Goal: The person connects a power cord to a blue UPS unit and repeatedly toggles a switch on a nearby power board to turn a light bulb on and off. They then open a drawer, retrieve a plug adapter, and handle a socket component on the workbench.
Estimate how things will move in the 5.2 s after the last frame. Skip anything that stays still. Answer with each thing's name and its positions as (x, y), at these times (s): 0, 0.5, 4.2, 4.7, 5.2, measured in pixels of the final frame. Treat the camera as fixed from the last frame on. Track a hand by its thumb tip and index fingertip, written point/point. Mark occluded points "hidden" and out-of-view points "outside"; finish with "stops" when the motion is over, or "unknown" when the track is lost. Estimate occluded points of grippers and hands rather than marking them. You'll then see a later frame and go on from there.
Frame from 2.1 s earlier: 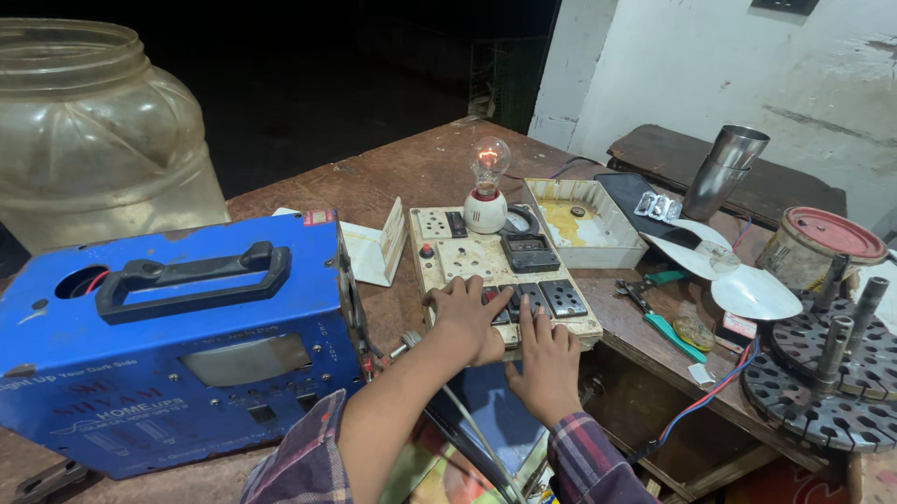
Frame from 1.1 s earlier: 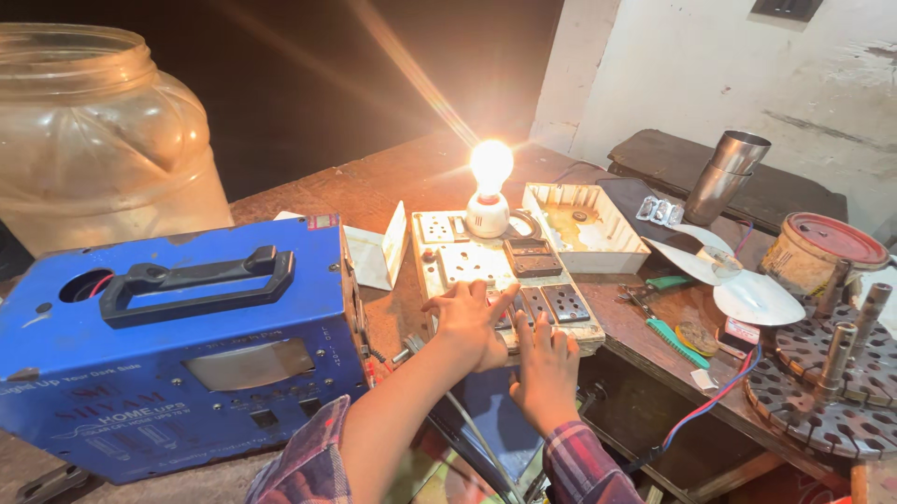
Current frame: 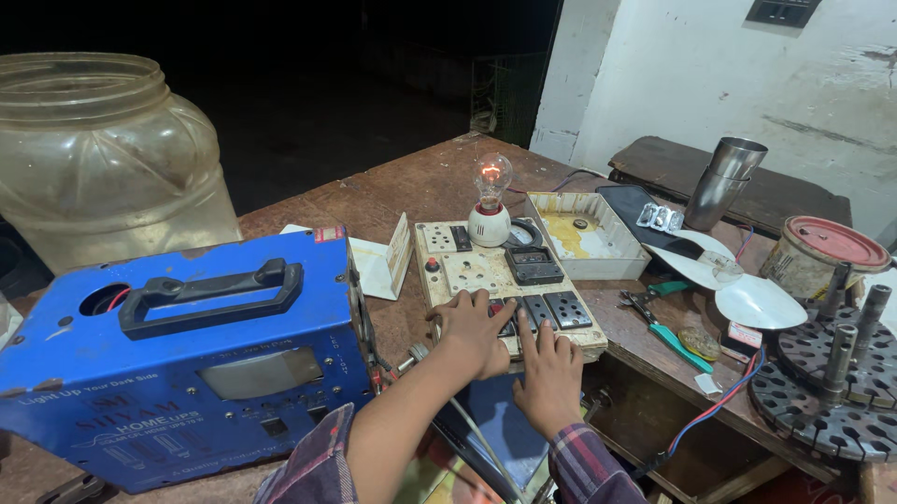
orange and black toothbrush: hidden hidden outside outside (802, 332)
left hand: (497, 351)/(508, 298) (496, 354)/(496, 303) (401, 368)/(423, 304) (422, 369)/(451, 303) (441, 364)/(460, 302)
right hand: (519, 386)/(524, 310) (519, 382)/(521, 316) outside outside outside

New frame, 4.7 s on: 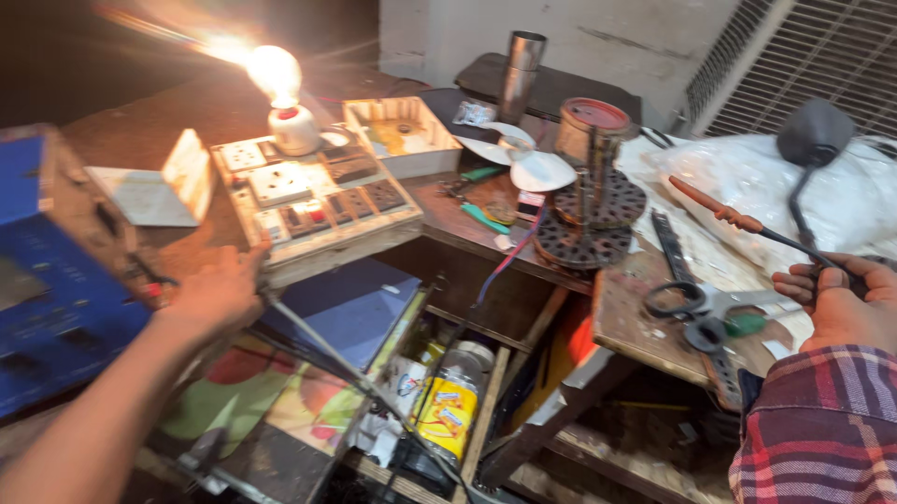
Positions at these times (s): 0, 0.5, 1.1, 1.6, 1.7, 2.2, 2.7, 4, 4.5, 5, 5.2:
orange and black toothbrush: (750, 225) (570, 191) (541, 202) (482, 250) (481, 251) (453, 264) (227, 367) outside outside outside outside
left hand: (258, 295)/(278, 225) (284, 288)/(291, 224) (302, 291)/(294, 224) (360, 249)/(360, 193) (358, 251)/(355, 196) (279, 347)/(317, 276) (170, 467)/(190, 377) (247, 420)/(248, 391) outside outside outside
right hand: (838, 258)/(836, 251) (644, 209)/(637, 202) (615, 217)/(606, 210) (553, 255)/(544, 248) (548, 254)/(540, 248) (520, 256)/(510, 251) (328, 298)/(313, 299) (103, 412)/(90, 430) (87, 404)/(84, 410) (106, 409)/(124, 391) (108, 404)/(127, 392)

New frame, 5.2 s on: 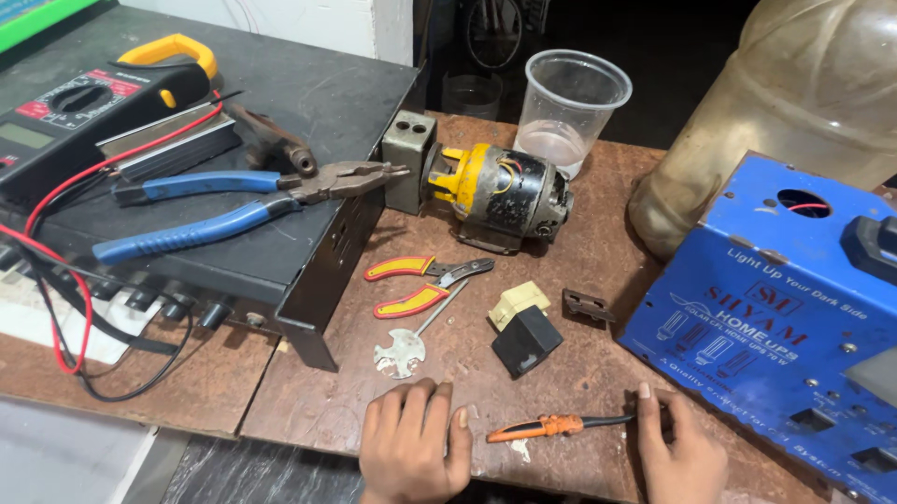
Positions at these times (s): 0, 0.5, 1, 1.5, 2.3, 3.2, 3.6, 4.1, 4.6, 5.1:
black and cream adapter block: (524, 330) (524, 330) (524, 330) (524, 330) (524, 330) (524, 330) (524, 330) (524, 330) (524, 330) (508, 322)
left hand: (461, 412)/(444, 381) (465, 402)/(450, 387) outside/(521, 499) outside/(494, 456) (507, 490)/(501, 451) (526, 478)/(520, 500) (525, 497)/outside outside (538, 400)/(558, 328) (534, 347)/(492, 305)
right hand: (644, 396)/(651, 396) (650, 384)/(654, 394) (642, 396)/(668, 372) (613, 420)/(629, 388) (604, 423)/(628, 387) (569, 440)/(611, 376) (579, 445)/(624, 369) (572, 475)/(636, 416) (580, 469)/(628, 414) (582, 474)/(619, 424)

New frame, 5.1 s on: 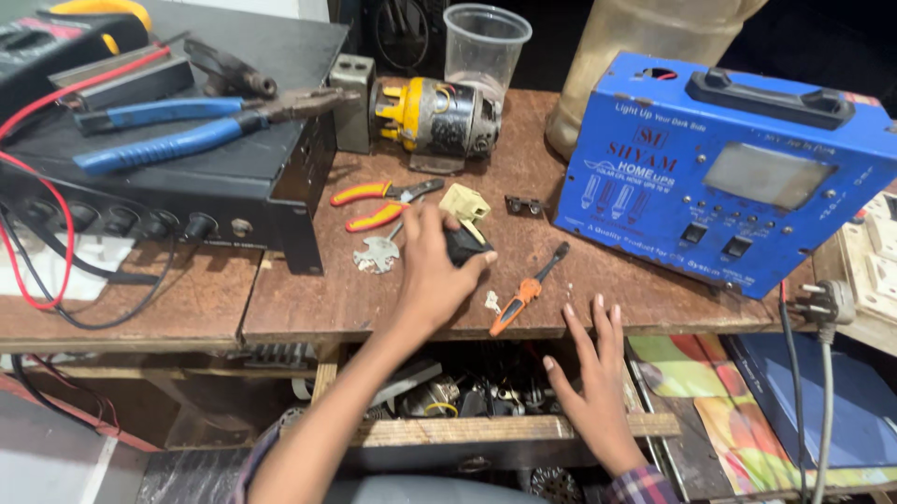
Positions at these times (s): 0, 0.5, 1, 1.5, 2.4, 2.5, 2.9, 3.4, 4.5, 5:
orange and black toothbrush: (530, 288) (530, 288) (530, 288) (530, 288) (556, 409) (553, 422) (547, 428) (580, 430) (558, 425) (588, 444)
black and cream adapter block: (465, 228) (541, 301) (615, 347) (637, 367) (611, 366) (609, 366) (592, 365) (606, 356) stops
left hand: (490, 254)/(449, 222) (565, 358)/(507, 274) (603, 382)/(593, 319) (582, 389)/(611, 349) (532, 450)/(540, 397) (533, 441)/(542, 401) (541, 462)/(534, 423) (549, 465)/(568, 435) (528, 443)/(557, 425) (563, 459)/(578, 446)
right hand: (547, 361)/(568, 309) (573, 368)/(589, 325) (577, 394)/(614, 345) (579, 385)/(658, 358) (565, 378)/(637, 354) (565, 381)/(636, 352) (561, 393)/(624, 353) (567, 381)/(636, 351) stops

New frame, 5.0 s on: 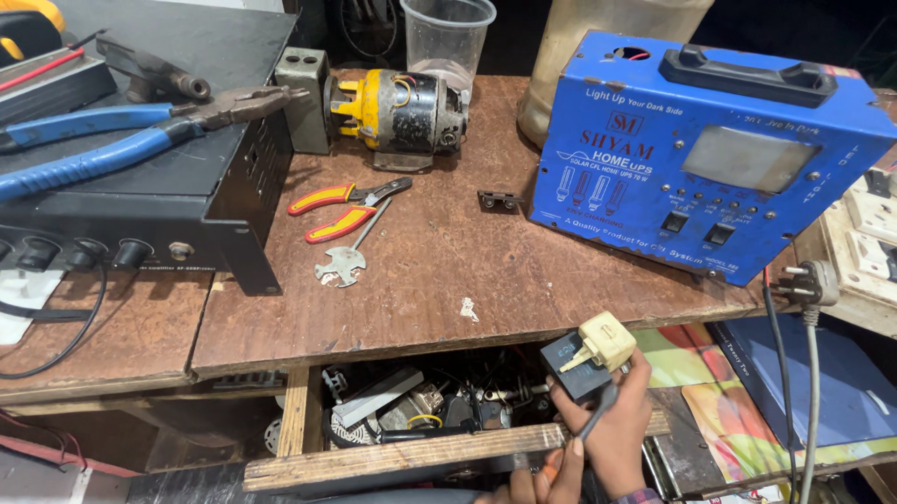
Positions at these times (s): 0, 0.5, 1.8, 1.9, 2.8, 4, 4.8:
orange and black toothbrush: (575, 444) (543, 417) (480, 438) (470, 436) (399, 328) (395, 249) (395, 249)
black and cream adapter block: (589, 356) (586, 357) (544, 379) (547, 375) (524, 387) (511, 389) (511, 389)
left hand: (551, 457)/(565, 444) (514, 448)/(542, 419) (443, 456)/(465, 425) (439, 455)/(455, 419) (380, 355)/(380, 322) (411, 426)/(413, 397) (425, 416)/(453, 402)
right hand: (555, 382)/(621, 346) (547, 384)/(613, 348) (538, 428)/(555, 344) (542, 426)/(553, 350) (520, 385)/(534, 372) (556, 374)/(544, 366) (554, 381)/(543, 373)

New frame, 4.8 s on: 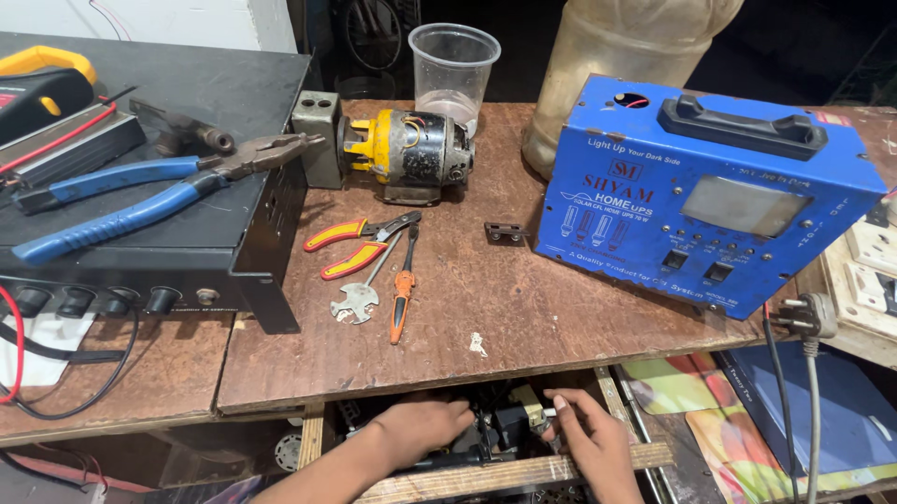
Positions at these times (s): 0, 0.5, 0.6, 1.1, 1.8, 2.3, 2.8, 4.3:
white three-pin plug adapter: hidden (519, 415) (512, 390) (508, 365) (493, 320) (493, 325) (497, 321) (501, 328)
metal rod tool with flat notched head: (356, 301) (356, 301) (356, 301) (356, 301) (356, 301) (356, 301) (374, 272) hidden
left hand: (433, 436)/(460, 422) (478, 435)/(494, 417) (480, 392)/(495, 369) (450, 379)/(474, 330) (448, 349)/(471, 311) (361, 320)/(340, 286) (358, 292)/(350, 260) (503, 313)/(524, 297)
right hand: (560, 403)/(549, 395) (560, 407)/(548, 398) (575, 397)/(560, 391) (648, 297)/(617, 312) (484, 351)/(497, 290) (482, 356)/(492, 297) (486, 353)/(496, 292) (486, 347)/(499, 297)

